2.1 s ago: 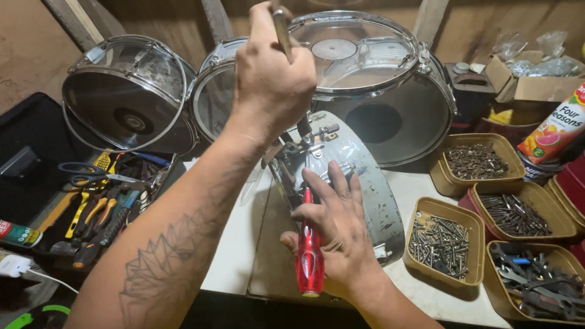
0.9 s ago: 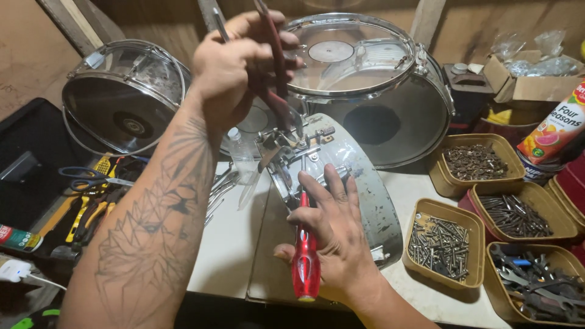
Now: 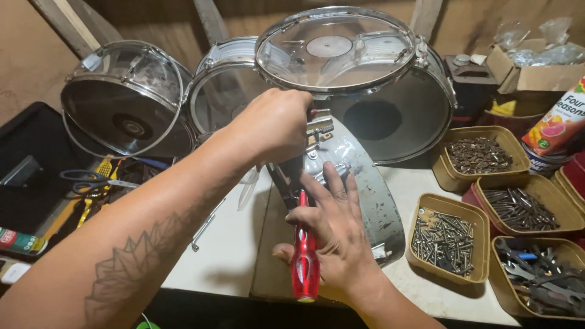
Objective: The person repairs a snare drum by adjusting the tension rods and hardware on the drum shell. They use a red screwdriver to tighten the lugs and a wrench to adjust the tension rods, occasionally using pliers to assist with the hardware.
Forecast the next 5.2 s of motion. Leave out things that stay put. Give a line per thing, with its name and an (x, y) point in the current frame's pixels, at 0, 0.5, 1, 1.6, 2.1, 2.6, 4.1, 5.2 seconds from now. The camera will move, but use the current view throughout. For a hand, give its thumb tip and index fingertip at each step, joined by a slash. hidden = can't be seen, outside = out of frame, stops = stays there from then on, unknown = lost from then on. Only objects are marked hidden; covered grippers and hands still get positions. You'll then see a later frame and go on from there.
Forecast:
red-handled pliers: (312, 111) (312, 112) (305, 104) (309, 109) (309, 109) hidden (211, 242) (219, 240)
worn grey snare drum: (342, 189) (342, 191) (345, 191) (344, 190) (344, 191) (344, 194) (329, 178) (309, 185)
left hand: (291, 131)/(299, 126) (291, 134)/(304, 128) (295, 132)/(302, 116) (297, 130)/(304, 126) (299, 126)/(301, 127) (275, 114)/(288, 104) (206, 266)/(192, 260) (197, 225)/(199, 225)

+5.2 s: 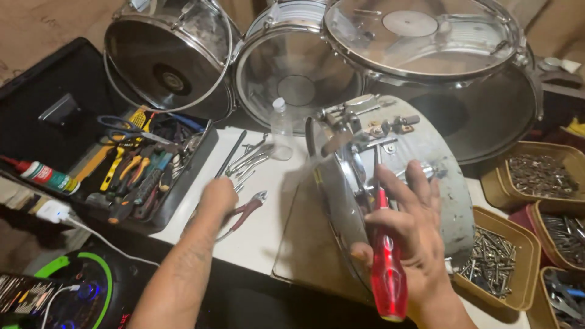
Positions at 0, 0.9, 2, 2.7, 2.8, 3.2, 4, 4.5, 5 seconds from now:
red-handled screwdriver: (385, 245) (385, 248) (383, 250) (385, 249) (386, 249) (386, 249) (399, 251) stops
L-shaped socket wrench: hidden (371, 109) (375, 113) (387, 102) (389, 101) (400, 104) (388, 109) (394, 112) (387, 97)
worn grey snare drum: (393, 187) (414, 187) (429, 198) (429, 198) (429, 197) (429, 197) (437, 198) stops
left hand: (227, 194)/(227, 195) (354, 94)/(348, 104) (384, 84)/(373, 80) (383, 90)/(401, 76) (382, 87)/(402, 79) (433, 76)/(410, 66) (398, 85)/(387, 91) (442, 69)/(425, 71) (388, 47)/(387, 41)
right hand: (355, 253)/(368, 219) (352, 253)/(370, 222) (354, 250)/(376, 225) (354, 253)/(372, 223) (354, 253)/(372, 223) (354, 255)/(370, 221) outside/(378, 218) outside/(379, 219) outside/(380, 218)

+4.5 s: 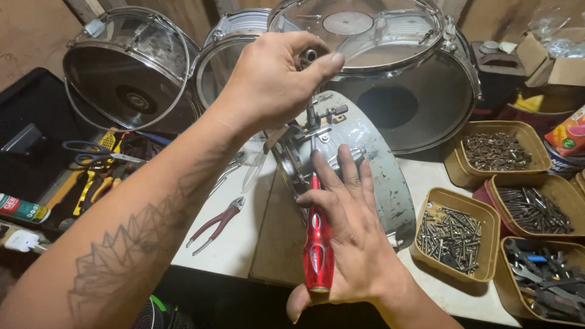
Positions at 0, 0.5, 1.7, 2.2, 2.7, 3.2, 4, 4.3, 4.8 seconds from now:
L-shaped socket wrench: (310, 102) (307, 90) (312, 122) (310, 109) (312, 104) (312, 95) (303, 85) (294, 79) (304, 104)
left hand: (338, 58)/(332, 62) (295, 45)/(296, 39) (311, 77)/(326, 28) (312, 60)/(298, 69) (360, 72)/(296, 80) (293, 60)/(331, 61) (279, 61)/(271, 69) (274, 65)/(253, 55) (304, 82)/(273, 71)
right hand: (295, 315)/(302, 202) (296, 313)/(302, 202) (297, 314)/(302, 203) (297, 314)/(300, 205) (295, 311)/(303, 203) (294, 308)/(302, 204) stops

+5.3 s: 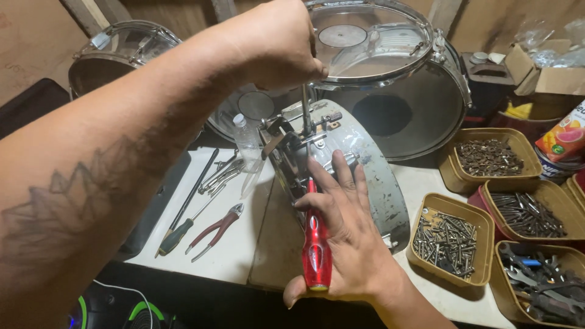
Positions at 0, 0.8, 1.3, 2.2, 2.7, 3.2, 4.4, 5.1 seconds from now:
red-handled screwdriver: (315, 231) (315, 231) (318, 233) (223, 318) (236, 249) (233, 229) stops
L-shaped socket wrench: (305, 102) (306, 98) (308, 101) (218, 227) (231, 224) (218, 211) stops
worn grey snare drum: (341, 179) (340, 178) (340, 177) (340, 183) (340, 183) (337, 177) (336, 191) (336, 190)
left hand: (329, 75)/(305, 74) (268, 61)/(319, 84) (286, 71)/(304, 86) (216, 227)/(212, 221) (227, 234)/(227, 211) (329, 250)/(274, 190) (295, 221)/(275, 175) (297, 226)/(273, 179)
right hand: (290, 300)/(297, 207) (288, 302)/(297, 206) (289, 299)/(300, 207) (242, 298)/(232, 284) (247, 234)/(247, 234) (346, 104)/(348, 88) (333, 122)/(337, 110) (337, 117)/(342, 116)

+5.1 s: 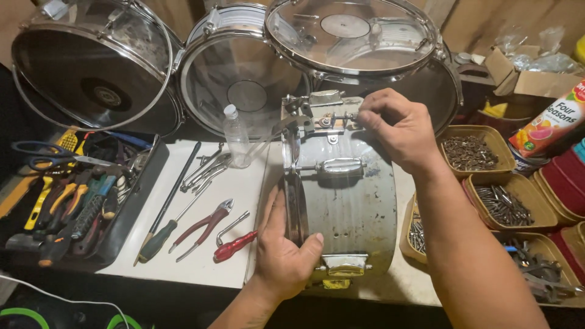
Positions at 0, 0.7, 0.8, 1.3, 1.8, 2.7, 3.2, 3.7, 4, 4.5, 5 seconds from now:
left hand: (317, 235)/(286, 184) (316, 235)/(291, 182) (316, 235)/(290, 183) (314, 237)/(285, 187) (315, 238)/(287, 187) (306, 122)/(311, 109) (308, 119)/(312, 111) (307, 121)/(311, 112) stops

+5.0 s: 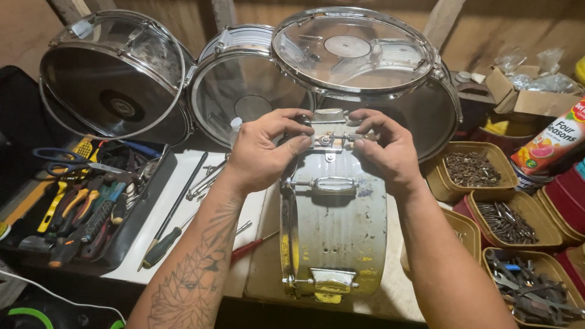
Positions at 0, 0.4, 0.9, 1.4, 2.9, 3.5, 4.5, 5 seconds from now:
left hand: (310, 138)/(313, 131) (310, 138)/(312, 131) (310, 139)/(312, 132) (309, 141)/(313, 134) (308, 146)/(312, 138) (305, 147)/(313, 128) (305, 147)/(306, 119) (307, 147)/(308, 119)

